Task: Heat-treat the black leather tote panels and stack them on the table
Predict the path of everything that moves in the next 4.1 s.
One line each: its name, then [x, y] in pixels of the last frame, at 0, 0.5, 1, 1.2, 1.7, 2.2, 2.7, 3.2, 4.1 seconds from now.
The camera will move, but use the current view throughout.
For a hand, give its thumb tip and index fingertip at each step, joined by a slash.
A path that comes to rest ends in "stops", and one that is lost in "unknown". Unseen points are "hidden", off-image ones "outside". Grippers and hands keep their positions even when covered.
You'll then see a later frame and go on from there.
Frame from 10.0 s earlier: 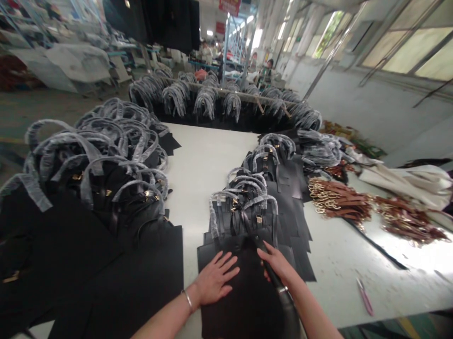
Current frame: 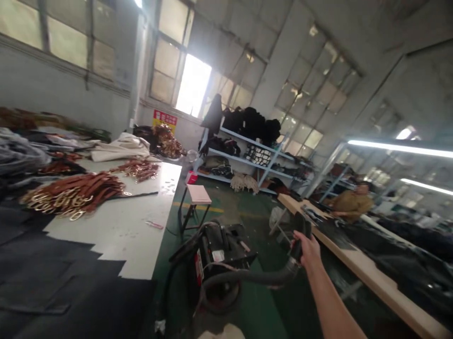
black nozzle with hose: [300, 240] [282, 277] [184, 274] [128, 319] outside outside outside outside outside
black leather tote panel with wrapped handle: [92, 313] [92, 313] outside outside hidden outside outside outside outside
right hand: [292, 230]/[299, 233] [271, 262]/[276, 264] [177, 299]/[183, 266] outside/[129, 306] outside outside outside outside outside

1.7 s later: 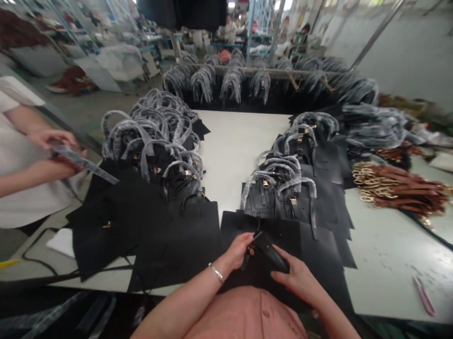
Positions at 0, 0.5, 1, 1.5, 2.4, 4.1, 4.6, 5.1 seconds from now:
black nozzle with hose: [272, 254] [287, 244] [281, 244] [303, 260] [273, 243] hidden hidden [324, 264]
black leather tote panel with wrapped handle: [262, 259] [265, 258] [263, 254] [265, 251] [254, 250] [221, 228] [261, 264] [261, 255]
left hand: [256, 234]/[258, 236] [264, 243]/[261, 236] [257, 242]/[259, 232] [247, 222]/[242, 210] [248, 223]/[243, 213] [249, 223]/[244, 218] [268, 225]/[272, 222] unknown
right hand: [275, 271]/[271, 245] [286, 259]/[286, 237] [283, 259]/[282, 238] [299, 270]/[303, 255] [274, 251]/[276, 239] unknown

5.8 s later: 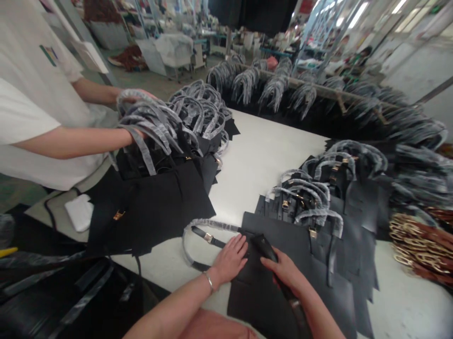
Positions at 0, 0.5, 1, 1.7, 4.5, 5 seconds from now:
black nozzle with hose: [270, 254] [267, 254] [265, 254] [256, 266] hidden hidden
black leather tote panel with wrapped handle: [273, 273] [273, 273] [273, 273] [273, 273] [201, 220] [195, 206]
left hand: [248, 263]/[250, 247] [178, 150]/[159, 146] [229, 234]/[230, 226] [233, 251]/[244, 242] [218, 168]/[226, 160] [212, 219]/[218, 207]

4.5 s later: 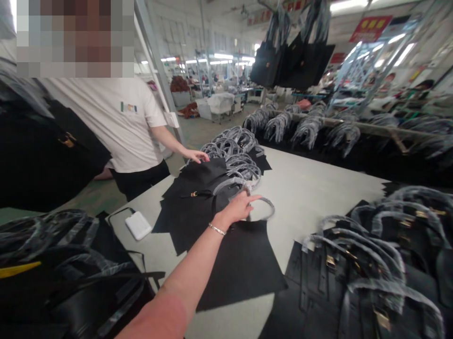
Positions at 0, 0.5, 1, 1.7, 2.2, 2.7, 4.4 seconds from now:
black leather tote panel with wrapped handle: [237, 262] [231, 240] [231, 217] [239, 196] stops
left hand: [252, 205]/[260, 198] [240, 258]/[246, 245] [236, 222]/[234, 217] outside outside outside outside

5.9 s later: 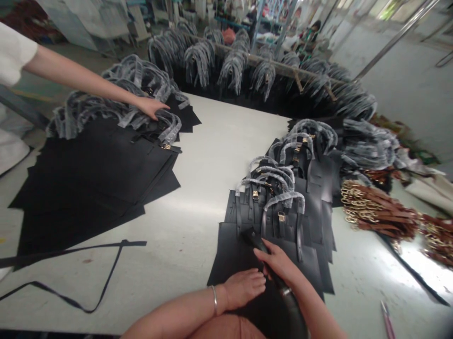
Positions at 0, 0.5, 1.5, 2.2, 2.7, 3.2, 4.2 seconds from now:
black nozzle with hose: [264, 256] [262, 248] [289, 269] [303, 275] [310, 303] [317, 319] [300, 306]
left hand: [259, 295]/[265, 292] [271, 296]/[276, 293] [269, 292]/[275, 282] [271, 293]/[275, 283] [272, 254]/[272, 255] [275, 258]/[270, 259] [276, 258]/[271, 258]

